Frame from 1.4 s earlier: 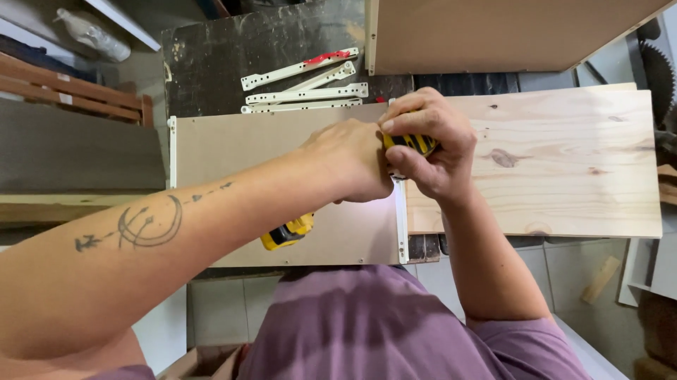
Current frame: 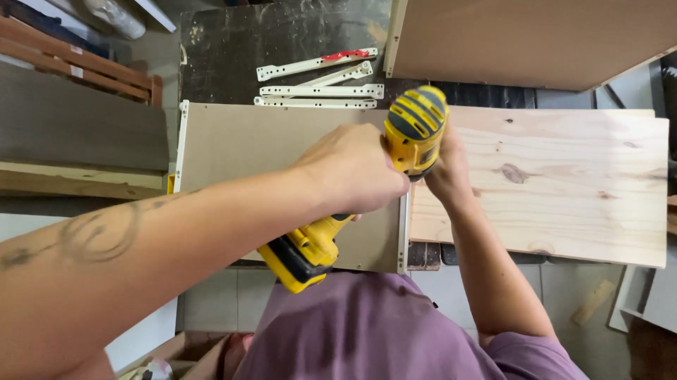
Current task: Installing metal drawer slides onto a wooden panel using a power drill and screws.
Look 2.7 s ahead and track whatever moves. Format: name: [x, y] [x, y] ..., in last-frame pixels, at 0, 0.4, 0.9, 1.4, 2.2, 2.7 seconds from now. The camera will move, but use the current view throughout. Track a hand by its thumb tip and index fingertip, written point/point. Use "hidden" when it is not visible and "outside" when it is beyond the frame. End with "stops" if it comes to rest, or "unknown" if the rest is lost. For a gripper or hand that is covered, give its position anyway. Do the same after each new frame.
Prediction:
yellow and black cordless drill: [410, 137] [214, 137] outside [18, 333] [114, 119] [171, 103]
left hand: [398, 181]/[381, 196] [237, 193]/[246, 167] [22, 304]/[24, 300] [48, 328]/[54, 318] [132, 124]/[117, 116] [184, 110]/[167, 97]
right hand: [420, 136]/[421, 119] [341, 200]/[339, 194] [268, 203]/[265, 205] [159, 196]/[156, 190] [182, 284]/[187, 275] [390, 216]/[427, 212]

